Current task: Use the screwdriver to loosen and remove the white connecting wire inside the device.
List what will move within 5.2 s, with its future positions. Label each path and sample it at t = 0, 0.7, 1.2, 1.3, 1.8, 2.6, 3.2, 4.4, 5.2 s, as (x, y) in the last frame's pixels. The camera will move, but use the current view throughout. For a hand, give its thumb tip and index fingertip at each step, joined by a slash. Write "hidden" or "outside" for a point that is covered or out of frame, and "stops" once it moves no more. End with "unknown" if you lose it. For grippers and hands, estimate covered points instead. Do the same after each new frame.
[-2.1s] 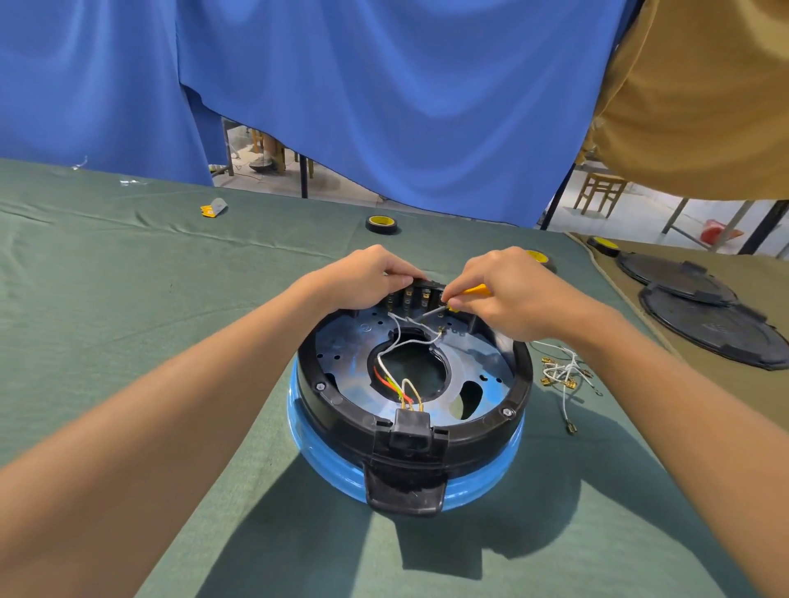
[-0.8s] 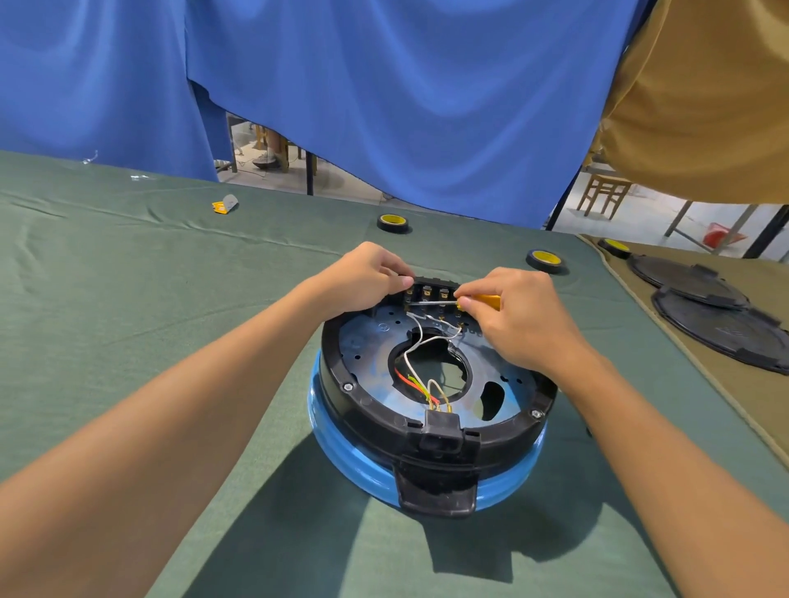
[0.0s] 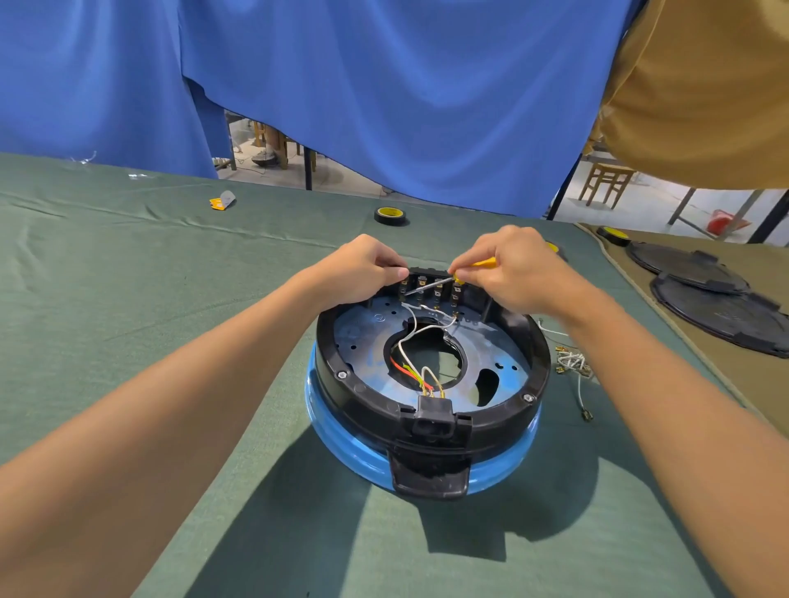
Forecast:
black and blue electric cooker base: (428, 380) (428, 380) (428, 380) (428, 380) (428, 380) (428, 380) (428, 380) (424, 377) (411, 350)
yellow-handled screwdriver: (457, 277) (455, 274) (446, 255) (445, 254) (433, 274) (446, 259) (442, 269) (507, 298) (496, 256)
left hand: (406, 269)/(409, 273) (406, 268)/(410, 271) (405, 268)/(410, 272) (406, 268)/(410, 271) (406, 268)/(412, 272) (406, 267)/(410, 270) (405, 268)/(411, 272) (395, 267)/(400, 269) (438, 321)/(434, 335)
right hand: (456, 269)/(447, 270) (453, 265)/(444, 265) (444, 249)/(433, 254) (442, 248)/(433, 254) (440, 262)/(433, 274) (446, 252)/(436, 259) (437, 262)/(430, 269) (514, 293)/(504, 288) (503, 253)/(497, 247)

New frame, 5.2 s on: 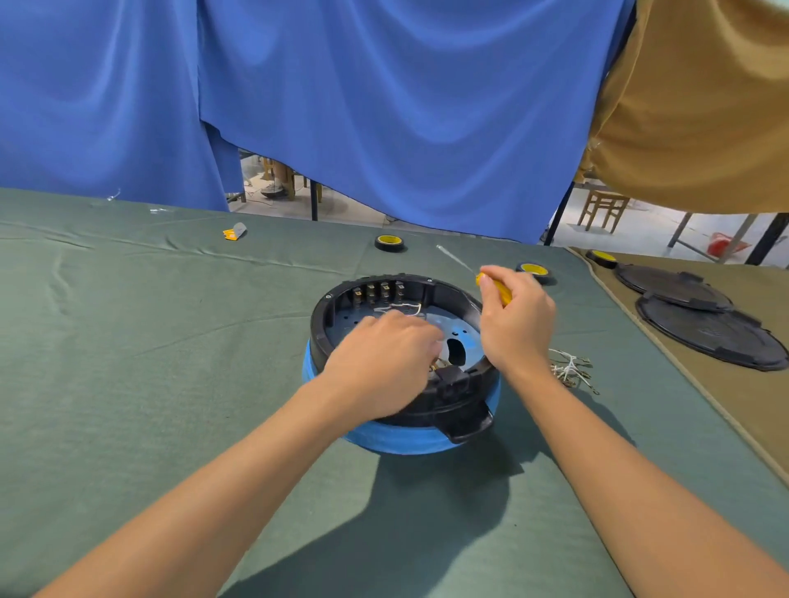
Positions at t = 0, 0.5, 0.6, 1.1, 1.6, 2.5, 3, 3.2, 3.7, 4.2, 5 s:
black and blue electric cooker base: (404, 363) (406, 360) (406, 364) (401, 358) (390, 368) (390, 374) (385, 362) stops
yellow-handled screwdriver: (481, 277) (487, 310) (489, 312) (478, 305) (476, 304) (486, 311) (484, 290) (491, 316) (489, 335) stops
left hand: (428, 335)/(425, 349) (429, 349)/(427, 350) (433, 359)/(436, 336) (421, 328)/(409, 346) (411, 354)/(410, 343) (444, 324)/(428, 285) (442, 333)/(426, 286) (441, 331)/(429, 283) (454, 321)/(450, 281) stops
right hand: (487, 275)/(481, 269) (500, 308)/(490, 301) (504, 313)/(496, 304) (486, 299)/(478, 296) (493, 304)/(483, 297) (498, 306)/(490, 301) (489, 282)/(481, 278) (501, 310)/(492, 308) (495, 325)/(491, 336) (489, 322)/(487, 340) (498, 323)/(493, 345)

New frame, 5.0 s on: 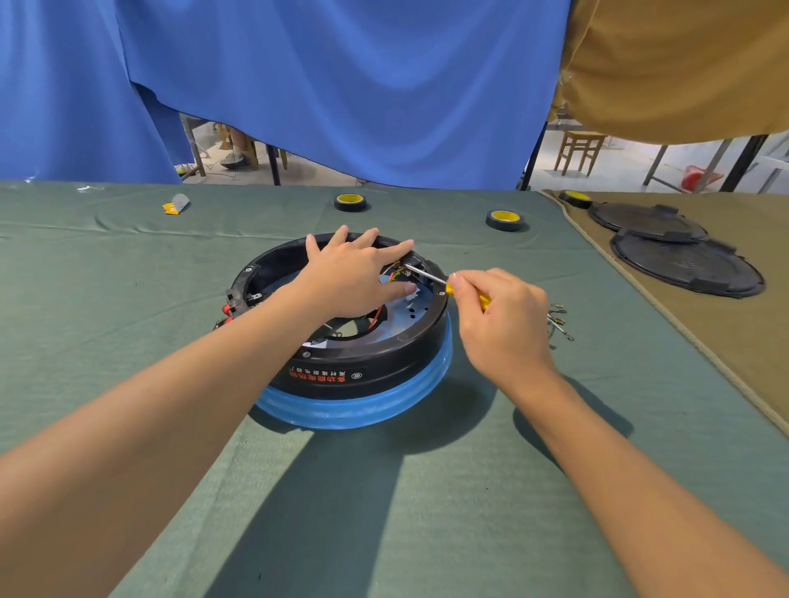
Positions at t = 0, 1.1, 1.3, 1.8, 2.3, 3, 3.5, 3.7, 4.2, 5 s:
yellow-handled screwdriver: (451, 289) (455, 279) (449, 279) (441, 280) (435, 283) stops
right hand: (462, 275)/(459, 300) (462, 258)/(467, 293) (458, 262)/(473, 304) (447, 276)/(451, 278) (440, 277)/(457, 306) (441, 275)/(461, 310) (436, 278)/(447, 303) (431, 274)/(450, 303) (449, 271)/(453, 282) (444, 274)/(459, 308)

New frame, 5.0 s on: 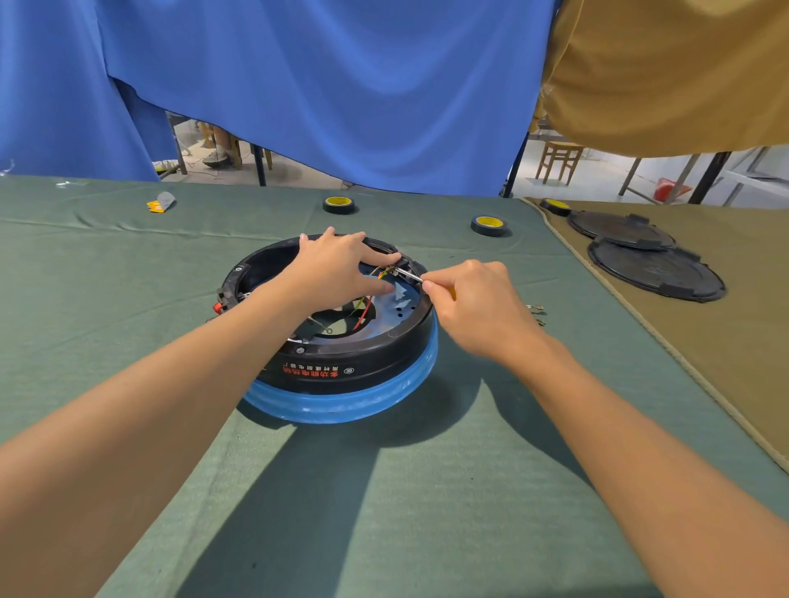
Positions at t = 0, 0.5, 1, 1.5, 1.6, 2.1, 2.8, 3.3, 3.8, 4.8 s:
yellow-handled screwdriver: (423, 282) (422, 282) (420, 281) (419, 280) (422, 279) (425, 280) (429, 272) (419, 282) (482, 265) (505, 261)
yellow-green wire: (381, 275) (381, 275) (381, 275) (381, 275) (381, 275) (381, 275) (381, 275) (381, 275) (338, 316) (449, 259)
left hand: (395, 281)/(401, 249) (395, 280)/(401, 250) (389, 275)/(401, 249) (392, 278)/(400, 249) (390, 277)/(399, 248) (387, 278)/(399, 248) (391, 288)/(399, 248) (388, 286)/(398, 248) (390, 295)/(379, 259) (458, 214)/(439, 226)
right hand: (432, 277)/(446, 309) (430, 277)/(448, 309) (426, 278)/(450, 305) (428, 275)/(449, 306) (430, 274)/(444, 304) (432, 276)/(451, 302) (436, 265)/(419, 273) (424, 276)/(409, 279) (485, 273)/(481, 265) (482, 250)/(476, 266)

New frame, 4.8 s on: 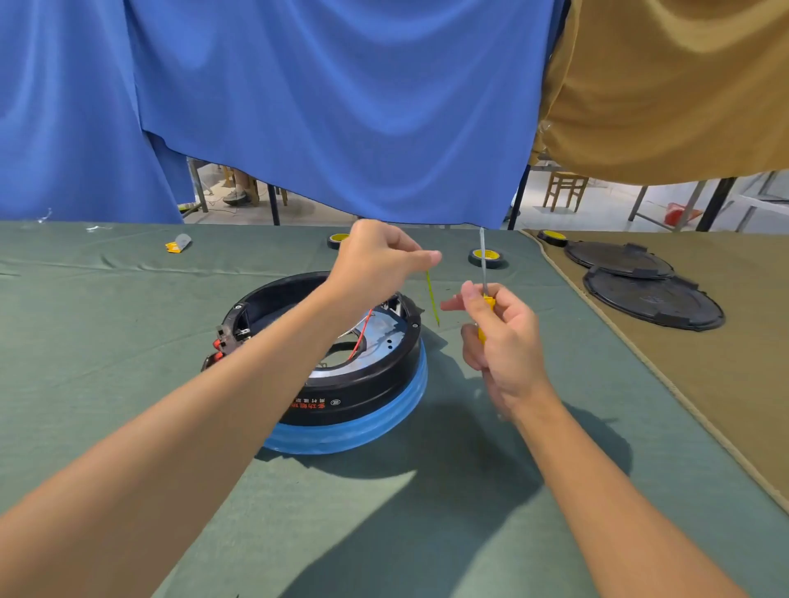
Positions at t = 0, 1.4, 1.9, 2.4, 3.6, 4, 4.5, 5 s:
yellow-handled screwdriver: (486, 296) (469, 300) (419, 318) (397, 306) (381, 301) (403, 304) (393, 307) (395, 304)
yellow-green wire: (432, 296) (466, 357) stops
left hand: (441, 253)/(423, 265) (405, 318)/(387, 278) (388, 317)/(386, 275) (388, 322)/(381, 273) (384, 338)/(375, 269) (387, 337)/(375, 269) (385, 339)/(374, 270) (384, 338)/(369, 291)
right hand: (464, 286)/(459, 301) (465, 296)/(471, 305) (420, 312)/(410, 318) (406, 302)/(418, 329) (385, 309)/(390, 299) (417, 304)/(432, 323) (397, 305)/(403, 310) (417, 303)/(429, 320)

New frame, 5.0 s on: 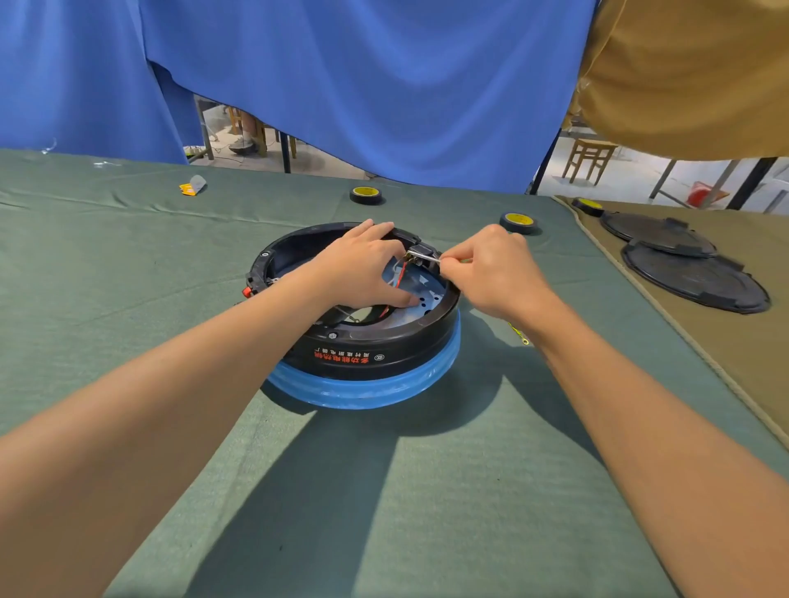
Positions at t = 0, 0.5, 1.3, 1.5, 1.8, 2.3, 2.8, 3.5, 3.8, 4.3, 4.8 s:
yellow-handled screwdriver: (438, 261) (429, 259) (435, 259) (435, 260) (441, 256) (459, 244) (444, 241) (445, 250) (499, 278) (504, 282) (504, 283)
white connecting wire: (345, 312) (345, 312) (345, 312) (345, 312) (345, 312) (345, 312) (345, 312) (345, 312) (345, 312) (378, 297) (361, 201)
left hand: (418, 298)/(403, 248) (416, 301)/(415, 236) (419, 287)/(411, 247) (409, 286)/(408, 248) (408, 280)/(411, 244) (405, 284)/(409, 246) (409, 284)/(411, 246) (402, 268)/(414, 242) (392, 252)/(392, 248) (371, 311)/(363, 315) (365, 198)/(365, 215)
right hand: (461, 262)/(474, 281) (443, 254)/(450, 258) (453, 254)/(467, 271) (449, 257)/(463, 277) (464, 254)/(479, 267) (454, 247)/(456, 254) (451, 234)/(460, 241) (448, 248)/(451, 262) (497, 274)/(488, 280) stops

